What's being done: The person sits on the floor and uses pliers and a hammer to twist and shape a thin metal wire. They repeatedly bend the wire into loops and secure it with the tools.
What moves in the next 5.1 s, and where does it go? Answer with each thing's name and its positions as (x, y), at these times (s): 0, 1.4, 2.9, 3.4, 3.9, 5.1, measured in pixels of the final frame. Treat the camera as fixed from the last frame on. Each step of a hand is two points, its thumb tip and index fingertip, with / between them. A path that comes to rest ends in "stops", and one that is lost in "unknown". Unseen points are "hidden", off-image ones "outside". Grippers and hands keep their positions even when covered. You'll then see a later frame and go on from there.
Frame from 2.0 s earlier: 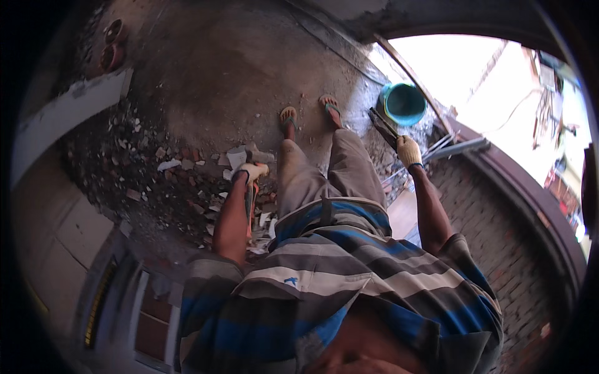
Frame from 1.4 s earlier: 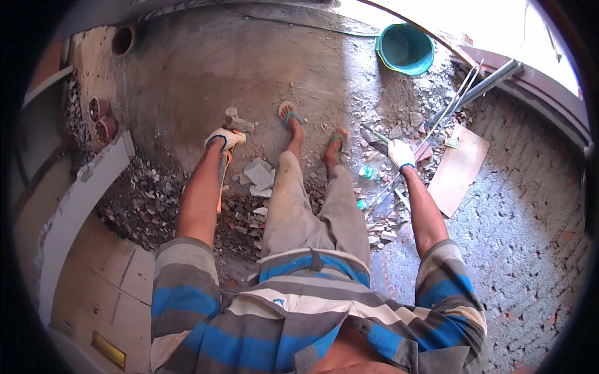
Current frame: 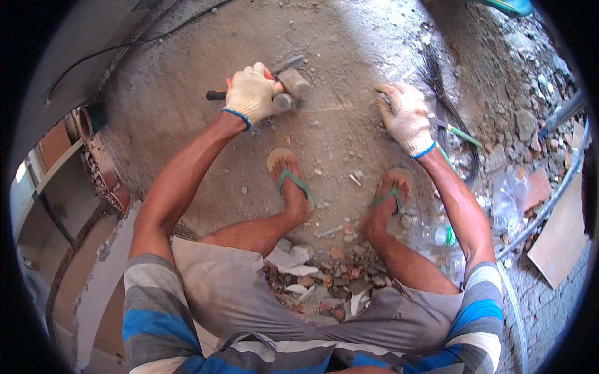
large hammer with long orange and wood-colored handle: (283, 87) (274, 112) (269, 125) (293, 113) (296, 107) (305, 111)
small hammer with black and orange handle: (253, 98) (244, 107) stops
chisel with red grip: (273, 72) (277, 53) stops
green-handled pliers: (451, 138) (451, 138) (439, 131) (372, 138) (349, 176) (349, 176)
looped bundle of dark wire: (447, 110) (447, 110) (447, 110) (447, 110) (447, 110) (443, 122)
left hand: (274, 98)/(270, 92) (275, 109)/(267, 99) (321, 86)/(308, 96) (328, 77)/(321, 82) (320, 69)/(315, 84) (310, 77)/(316, 92)
right hand: (380, 101)/(379, 89) (361, 137)/(361, 128) (436, 134)/(443, 127) (370, 134)/(375, 125) (377, 130)/(379, 122) (447, 141)/(450, 132)

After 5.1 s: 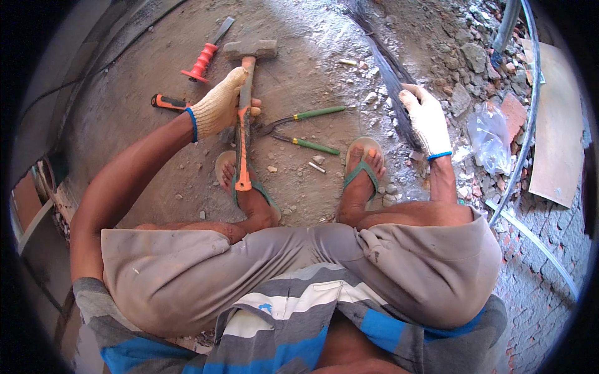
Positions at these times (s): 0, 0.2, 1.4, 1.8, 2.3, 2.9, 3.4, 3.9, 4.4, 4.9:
looped bundle of dark wire: (391, 77) (384, 77) (291, 81) (290, 79) (298, 74) (305, 71) (309, 66) (295, 53) (288, 45) (303, 45)
single thin wire strand: hidden hidden hidden hidden hidden hidden (278, 144) (282, 127) (277, 123) (268, 134)
left hand: (242, 67)/(253, 87) (257, 76)/(254, 90) (301, 88)/(301, 93) (294, 85)/(294, 93) (300, 84)/(300, 94) (303, 86)/(302, 96) (291, 67)/(294, 87) (282, 59)/(285, 72) (270, 43)/(274, 51) (281, 40)/(283, 54)
right hand: (402, 94)/(403, 87) (392, 85)/(387, 78) (305, 133)/(306, 124) (312, 128)/(309, 121) (312, 121)/(304, 118) (296, 139)/(293, 137) (285, 164)/(272, 157) (283, 150)/(273, 140) (283, 143)/(272, 134) (276, 157)/(264, 153)

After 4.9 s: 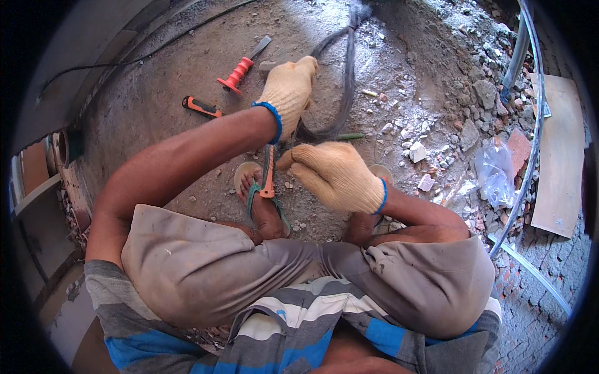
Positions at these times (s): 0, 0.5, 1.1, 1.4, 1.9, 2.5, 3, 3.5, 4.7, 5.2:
large hammer with long orange and wood-colored handle: (271, 154) (271, 154) (271, 154) (271, 154) (271, 154) (271, 154) (271, 154) (271, 154) (271, 154) (265, 123)
looped bundle of dark wire: (334, 73) (305, 57) (300, 62) (302, 63) (293, 48) (274, 50) (372, 72) stops
single thin wire strand: (294, 148) (335, 85) (317, 101) (316, 102) (275, 134) (335, 85) (415, 34) (368, 60) (312, 30) (304, 13)
left hand: (314, 65)/(314, 78) (297, 39)/(300, 50) (292, 42)/(298, 55) (302, 46)/(305, 59) (285, 24)/(289, 31) (270, 15)/(276, 19) (395, 85)/(370, 86) (349, 16)/(362, 27) (277, 97)/(270, 98) (299, 89)/(291, 98)
right hand: (299, 170)/(288, 164) (338, 101)/(327, 98) (327, 108)/(316, 105) (326, 108)/(322, 102) (271, 161)/(272, 153) (548, 164)/(539, 164) (441, 79)/(418, 54) (362, 90)/(359, 81) (353, 53)/(337, 44) (344, 32)/(335, 26)

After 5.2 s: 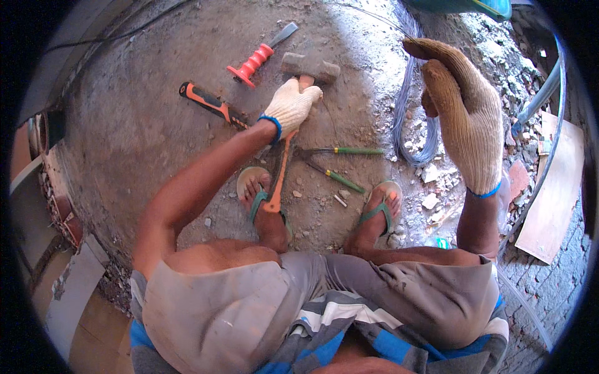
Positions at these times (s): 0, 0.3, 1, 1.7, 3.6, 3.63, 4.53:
large hammer with long orange and wood-colored handle: (290, 134) (303, 123) (367, 94) (405, 110) (296, 129) (296, 130) (347, 121)
single thin wire strand: (379, 19) (434, 19) (363, 62) (369, 53) (317, 69) (316, 69) (368, 45)
left hand: (321, 89)/(308, 96) (334, 81)/(325, 93) (353, 98)/(363, 78) (346, 98)/(380, 80) (248, 54)/(290, 83) (249, 54)/(296, 79) (344, 48)/(369, 66)
right hand: (427, 63)/(409, 47) (465, 57)/(445, 33) (436, 83)/(420, 63) (415, 68)/(400, 46) (351, 128)/(333, 114) (348, 130)/(330, 116) (404, 36)/(370, 24)

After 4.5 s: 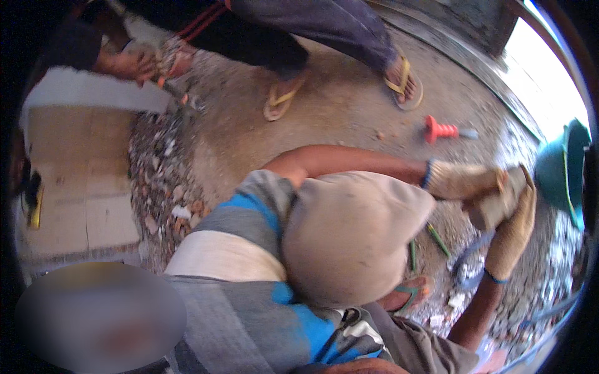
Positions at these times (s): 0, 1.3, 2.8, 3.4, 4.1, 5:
large hammer with long orange and wood-colored handle: (491, 201) (494, 222) (504, 234) (535, 218) stops
single thin wire strand: (510, 182) (526, 179) (492, 169) (422, 153) (398, 149) (373, 98)
left hand: (503, 173)/(500, 193) (519, 197)/(523, 174) (437, 153)/(447, 155) (359, 138)/(368, 138) (330, 130)/(336, 130) (320, 88)/(325, 86)
right hand: (527, 192)/(518, 173) (524, 207)/(519, 188) (536, 215)/(532, 203) (547, 188)/(541, 174) (552, 186)/(544, 177) (549, 191)/(542, 177)

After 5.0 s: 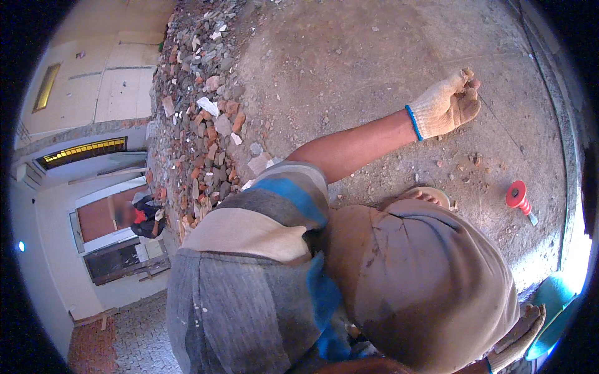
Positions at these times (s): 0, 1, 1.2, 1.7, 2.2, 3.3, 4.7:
large hammer with long orange and wood-colored handle: (518, 329) (504, 301) (504, 303) (503, 299) (505, 300) (509, 308) (504, 240)
single thin wire strand: (501, 131) (518, 127) (525, 130) (534, 130) (527, 107) (580, 181) (552, 123)
left hand: (458, 73)/(465, 77) (448, 46)/(480, 59) (449, 42)/(482, 55) (447, 36)/(472, 43) (455, 37)/(476, 37) unknown
right hand: (536, 322)/(542, 305) (534, 319)/(535, 306) (534, 319)/(534, 305) (536, 320)/(536, 304) (537, 318)/(536, 302) (537, 315)/(536, 300) (517, 274)/(524, 276)

